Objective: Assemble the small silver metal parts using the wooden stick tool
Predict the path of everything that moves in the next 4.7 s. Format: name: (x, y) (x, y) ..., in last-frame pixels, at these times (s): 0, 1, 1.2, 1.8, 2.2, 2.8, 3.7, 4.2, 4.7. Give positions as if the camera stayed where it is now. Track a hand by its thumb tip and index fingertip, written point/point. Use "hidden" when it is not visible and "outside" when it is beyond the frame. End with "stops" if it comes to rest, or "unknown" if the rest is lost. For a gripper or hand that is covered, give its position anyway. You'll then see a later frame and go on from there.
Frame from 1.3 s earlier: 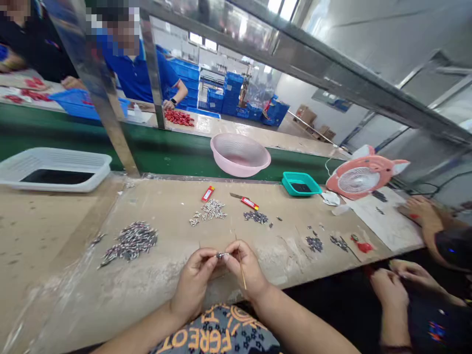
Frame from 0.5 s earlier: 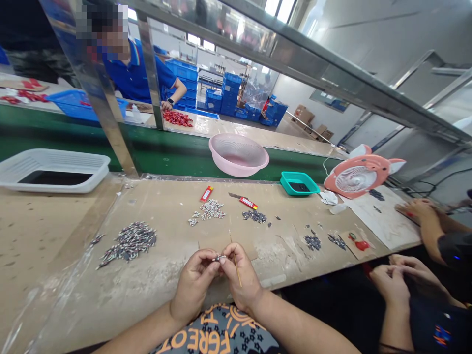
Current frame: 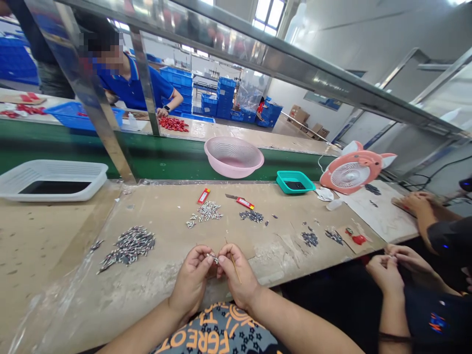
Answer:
thin wooden stick: (233, 265) (266, 236) (255, 268) (243, 283) (242, 280) (260, 273) (255, 260) (252, 261) (250, 263)
small dark metal shell: hidden hidden hidden hidden (225, 270) (220, 264) (217, 259) stops
left hand: (213, 256)/(211, 251) (181, 258)/(181, 251) (219, 267)/(224, 268) (228, 277)/(228, 282) (225, 273)/(223, 272) (218, 262)/(218, 261) (213, 255)/(215, 257) stops
right hand: (219, 257)/(222, 259) (266, 228)/(262, 228) (245, 256)/(239, 259) (233, 286)/(223, 286) (232, 280)/(225, 276) (240, 259)/(232, 257) (241, 259)/(237, 265) (237, 258)/(230, 263) (235, 262)/(228, 266)

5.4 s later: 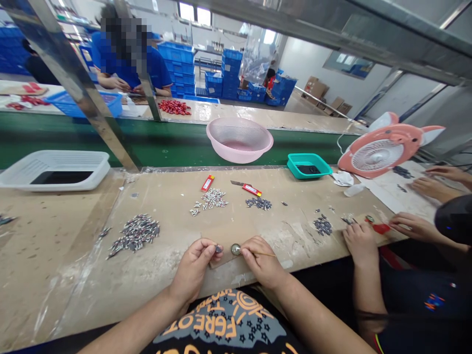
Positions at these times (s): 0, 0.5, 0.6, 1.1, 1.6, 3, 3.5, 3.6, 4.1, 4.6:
thin wooden stick: (258, 254) (256, 257) (254, 257) (255, 258) (250, 232) (213, 214) (215, 216) (215, 213) (233, 238) (231, 254)
small dark metal shell: (219, 249) (219, 252) (220, 252) (220, 253) (213, 247) (208, 245) stops
left hand: (215, 246)/(217, 248) (217, 248)/(218, 252) (217, 248)/(218, 252) (216, 249)/(219, 253) (208, 243)/(211, 245) (204, 240)/(208, 244) (203, 241)/(207, 244) (203, 241)/(207, 244) (201, 240)/(204, 239) (204, 243)/(207, 241)
right hand: (245, 250)/(241, 255) (240, 255)/(232, 259) (238, 254)/(230, 260) (240, 257)/(232, 261) (238, 220)/(233, 217) (209, 206)/(211, 204) (209, 206)/(210, 207) (209, 203)/(210, 202) (216, 225)/(213, 226) (214, 244)/(216, 243)

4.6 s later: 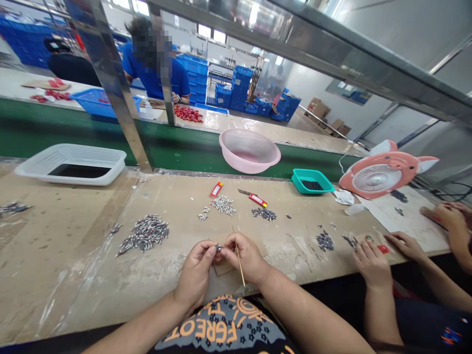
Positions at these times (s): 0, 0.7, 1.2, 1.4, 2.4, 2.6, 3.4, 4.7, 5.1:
thin wooden stick: (240, 263) (241, 269) (240, 275) (263, 263) (269, 254) (261, 269) (269, 269) (276, 267) (275, 270)
small dark metal shell: (218, 249) (220, 253) (220, 255) (215, 258) hidden hidden hidden hidden hidden
small dark metal shell: hidden hidden hidden hidden hidden (247, 252) (235, 251) (237, 257) (236, 257)
small silver metal part: (221, 248) (222, 253) (222, 256) (217, 260) hidden hidden hidden hidden hidden
left hand: (216, 249)/(217, 246) (218, 254)/(217, 250) (222, 259)/(219, 252) (213, 257)/(211, 249) (238, 257)/(235, 248) (247, 256)/(245, 250) (234, 250)/(233, 247) (234, 253)/(236, 254) (234, 253)/(235, 254)
right hand: (223, 251)/(225, 250) (225, 257)/(226, 254) (226, 264)/(226, 259) (250, 248)/(249, 247) (264, 236)/(262, 234) (251, 257)/(249, 257) (255, 265)/(247, 265) stops

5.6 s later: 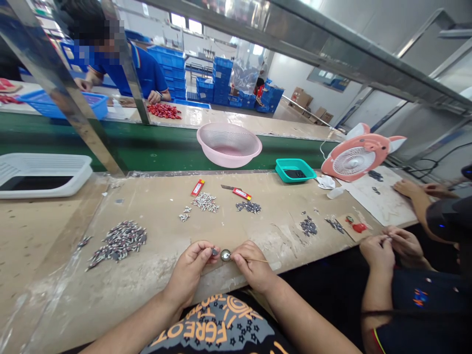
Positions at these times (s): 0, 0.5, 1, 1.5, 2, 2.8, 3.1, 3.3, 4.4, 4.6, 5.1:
thin wooden stick: (249, 260) (254, 263) (254, 262) (249, 239) (225, 220) (224, 247) (226, 260) (225, 261) (233, 268) (233, 269) (276, 234)
small dark metal shell: (215, 253) (216, 255) (217, 255) (216, 256) (213, 254) (205, 250) (204, 246) (205, 246) (207, 250) (209, 252) (181, 252)
small silver metal part: hidden hidden hidden hidden hidden hidden (207, 247) (206, 248) (209, 250) (211, 253) (182, 254)
left hand: (211, 248)/(213, 249) (214, 250)/(216, 251) (214, 252)/(216, 252) (213, 251)/(216, 253) (209, 248)/(212, 251) (202, 248)/(204, 249) (200, 246)/(202, 243) (201, 246)/(203, 243) (207, 253)/(202, 243) (209, 255)/(205, 243) (187, 250)/(184, 237)
right hand: (236, 256)/(232, 261) (237, 260)/(228, 261) (237, 259)/(227, 262) (234, 223)/(229, 221) (217, 208)/(215, 209) (213, 236)/(210, 238) (215, 248)/(209, 252) (213, 251)/(209, 253) (215, 254)/(215, 253) (216, 254)/(216, 255) (262, 222)/(259, 220)

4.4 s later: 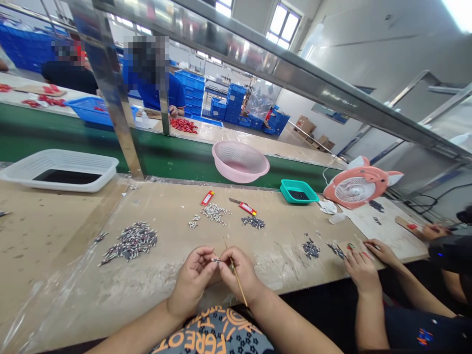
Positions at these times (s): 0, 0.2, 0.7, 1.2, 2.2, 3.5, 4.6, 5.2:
thin wooden stick: (238, 280) (239, 282) (280, 251) (264, 234) hidden (262, 279) (259, 282) (257, 276)
small dark metal shell: (215, 260) (217, 262) (192, 257) hidden hidden hidden hidden hidden
small silver metal part: (217, 260) (219, 263) (193, 260) hidden hidden hidden hidden hidden
left hand: (215, 262)/(212, 251) (217, 264)/(214, 252) (199, 256)/(196, 244) unknown
right hand: (222, 264)/(222, 263) (223, 265)/(223, 265) (268, 239)/(264, 236) (264, 229)/(261, 225) (241, 272)/(233, 268) (242, 273)/(234, 275) (243, 277)/(234, 278) (246, 271)/(238, 275)

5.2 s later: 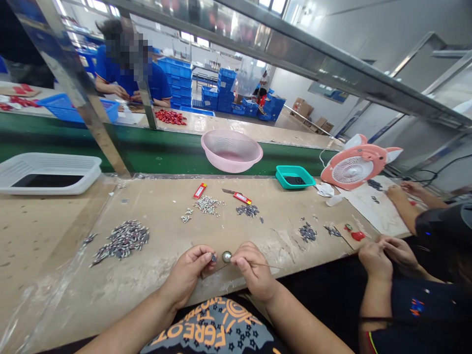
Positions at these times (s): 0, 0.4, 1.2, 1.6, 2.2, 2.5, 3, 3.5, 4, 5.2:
thin wooden stick: (249, 264) (251, 267) (241, 236) (223, 227) (233, 258) (229, 254) (227, 260) (267, 241) (266, 227) (255, 287)
small dark metal shell: (214, 259) (214, 260) (209, 254) (206, 252) (203, 248) (203, 248) (202, 249) (191, 247) hidden hidden
small silver metal part: hidden hidden hidden hidden (206, 247) (206, 247) (203, 250) (192, 249) hidden hidden
left hand: (213, 253)/(215, 256) (214, 256)/(215, 258) (205, 250)/(209, 251) (203, 248)/(206, 249) (198, 246)/(200, 243) (200, 249)/(202, 244) (200, 250)/(199, 241) (192, 244)/(190, 236) (137, 237)/(133, 234) (227, 276)/(227, 270)
right hand: (238, 260)/(231, 264) (231, 264)/(224, 267) (228, 222)/(225, 222) (217, 216)/(217, 215) (211, 250)/(211, 248) (209, 251)/(210, 247) (206, 254)/(209, 249) (258, 230)/(257, 227) (265, 221)/(263, 220) (228, 276)/(228, 273)

